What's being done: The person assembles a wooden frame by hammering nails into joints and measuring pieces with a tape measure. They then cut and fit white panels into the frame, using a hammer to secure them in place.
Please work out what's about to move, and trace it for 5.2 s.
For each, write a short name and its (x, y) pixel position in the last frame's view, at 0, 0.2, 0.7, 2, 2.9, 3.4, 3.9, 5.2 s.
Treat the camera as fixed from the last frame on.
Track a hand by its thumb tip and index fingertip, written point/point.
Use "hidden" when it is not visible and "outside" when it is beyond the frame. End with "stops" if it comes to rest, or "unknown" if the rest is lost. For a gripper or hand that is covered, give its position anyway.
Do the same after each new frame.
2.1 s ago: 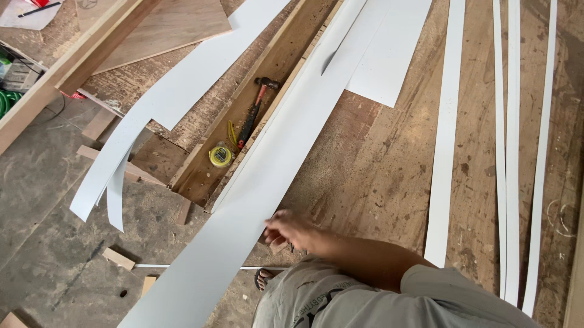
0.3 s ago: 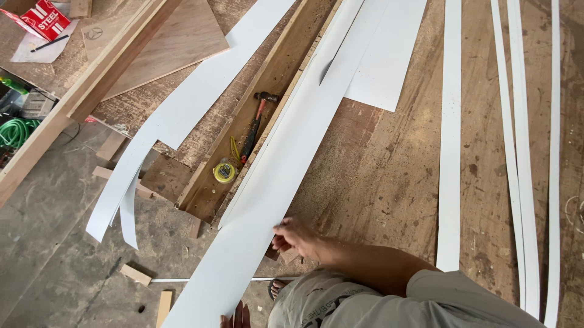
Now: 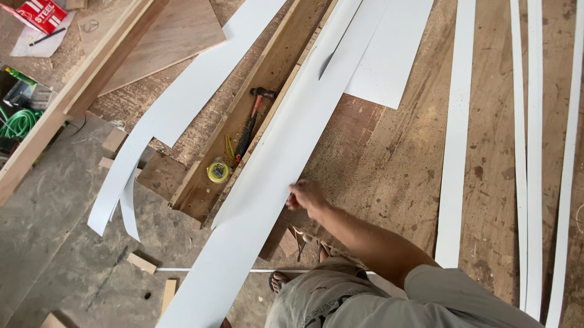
long white laminate strip: (269, 173) (278, 164) (282, 157) (331, 90) (347, 50) (356, 46) (368, 40) (405, 52)
right hand: (291, 189)/(291, 194) (304, 169)/(303, 173) (319, 146)/(317, 150) (296, 186)/(298, 194) (340, 101)/(337, 106) (345, 89)/(344, 94) (360, 86)/(357, 90) (399, 107)/(397, 116)

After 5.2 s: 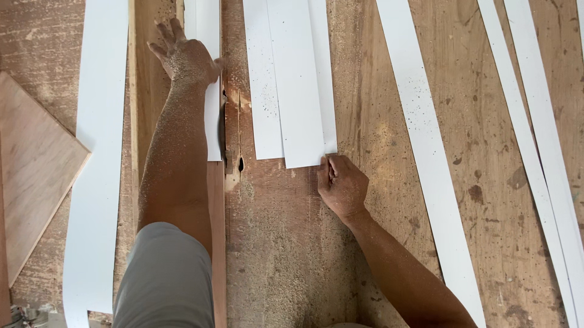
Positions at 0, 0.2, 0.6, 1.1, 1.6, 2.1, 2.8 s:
long white laminate strip: (297, 84) (296, 85) (295, 77) (287, 75) (294, 105) (287, 304) (282, 323)
white laminate offcut strip: (209, 82) (195, 17) (119, 20) (84, 110) (96, 234) (99, 241) (99, 241)
left hand: (228, 64)/(195, 66) (208, 59)/(197, 61) (82, 19)/(78, 27) outside outside outside outside
right hand: (325, 165)/(329, 179) (326, 168)/(329, 178) (328, 167)/(328, 175) (327, 170)/(328, 177) (327, 173)/(334, 186) outside outside

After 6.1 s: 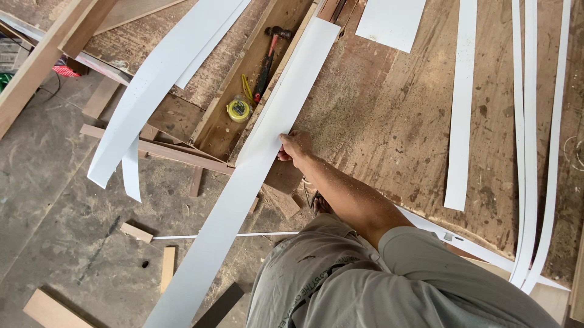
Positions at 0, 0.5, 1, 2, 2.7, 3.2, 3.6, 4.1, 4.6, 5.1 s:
long white laminate strip: (251, 169) (258, 157) (261, 148) (260, 149) (269, 141) (275, 135) (281, 119) (281, 118) (286, 104) (290, 94)
hammer with red and black handle: (267, 61) (267, 61) (267, 61) (267, 61) (259, 62) (336, 51) (339, 108) (338, 66) (343, 54) (342, 56)
right hand: (278, 136)/(281, 142) (287, 121)/(288, 129) (292, 114)/(292, 123) (279, 78)/(279, 80) (260, 62)/(258, 63) (334, 40)/(327, 43) (349, 128)/(346, 140) (344, 79)/(339, 68) (349, 63)/(345, 53) (349, 66)/(345, 54)

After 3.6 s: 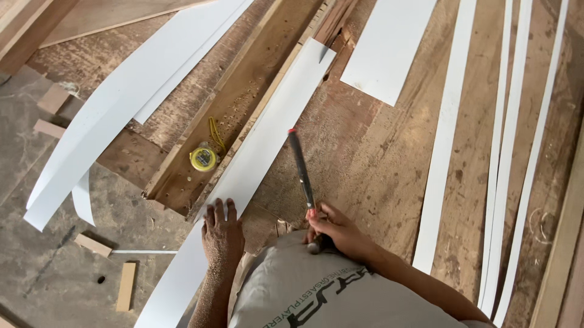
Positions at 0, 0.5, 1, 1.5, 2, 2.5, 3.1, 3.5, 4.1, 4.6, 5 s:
long white laminate strip: (246, 173) (247, 172) (254, 157) (257, 148) (259, 155) (262, 150) (261, 149) (259, 155) (268, 140) (262, 146) (262, 146)
hammer with red and black handle: (305, 184) (312, 125) (319, 113) (317, 116) (318, 113) (317, 112) (314, 117) (314, 113) (312, 124) (311, 116) (309, 122)
left hand: (241, 226)/(230, 205) (240, 225)/(232, 207) (260, 190)/(255, 174) (252, 213)/(238, 196) (224, 245)/(225, 229) (249, 208)/(252, 191) (234, 240)/(230, 221) (230, 232)/(234, 216) (248, 215)/(244, 195) (223, 243)/(224, 227) (251, 206)/(252, 190)
right hand: (310, 216)/(308, 223) (316, 145)/(312, 128) (321, 131)/(319, 115) (321, 135)/(319, 117) (320, 131)/(319, 112) (321, 133)/(317, 117) (317, 139)/(313, 123) (318, 135)/(316, 117) (316, 146)/(316, 125) (315, 139)/(316, 120) (314, 147)/(308, 129)

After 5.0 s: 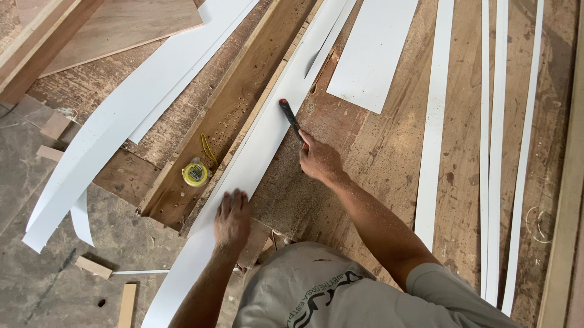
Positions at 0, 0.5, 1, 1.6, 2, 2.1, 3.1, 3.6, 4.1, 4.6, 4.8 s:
long white laminate strip: (254, 155) (252, 158) (250, 167) (250, 162) (248, 167) (249, 166) (241, 178) (247, 165) (242, 176) (252, 166) (261, 149)
left hand: (245, 214)/(246, 199) (241, 230)/(235, 215) (228, 249)/(228, 231) (247, 211)/(248, 191) (218, 260)/(219, 242) (224, 253)/(225, 235) (219, 261)/(218, 248) (256, 199)/(258, 186) (228, 243)/(230, 229) (245, 214)/(246, 203) (265, 183)/(263, 174)

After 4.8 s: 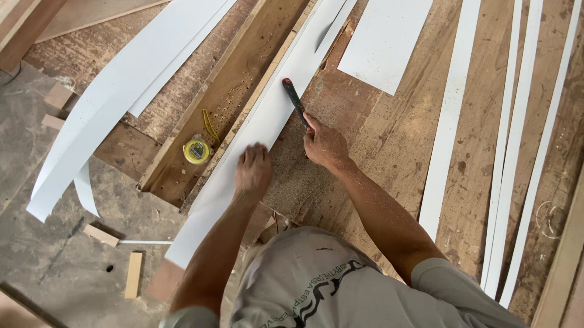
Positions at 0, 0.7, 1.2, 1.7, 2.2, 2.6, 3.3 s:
long white laminate strip: (263, 128) (259, 130) (280, 100) (271, 107) (271, 108) (284, 94) (308, 58)
hammer with red and black handle: (301, 111) (300, 109) (300, 115) (292, 119) (287, 121) (296, 113) (309, 104)
left hand: (266, 164)/(264, 155) (222, 231)/(224, 218) (260, 171)/(262, 161) (232, 181)/(229, 167) (224, 192)/(224, 176) (228, 186)/(229, 169) (255, 142)/(258, 122)
right hand: (307, 138)/(302, 119) (308, 136)/(303, 119) (307, 142)/(302, 124) (296, 148)/(294, 129) (289, 150)/(289, 130) (302, 141)/(299, 123) (315, 133)/(311, 116)

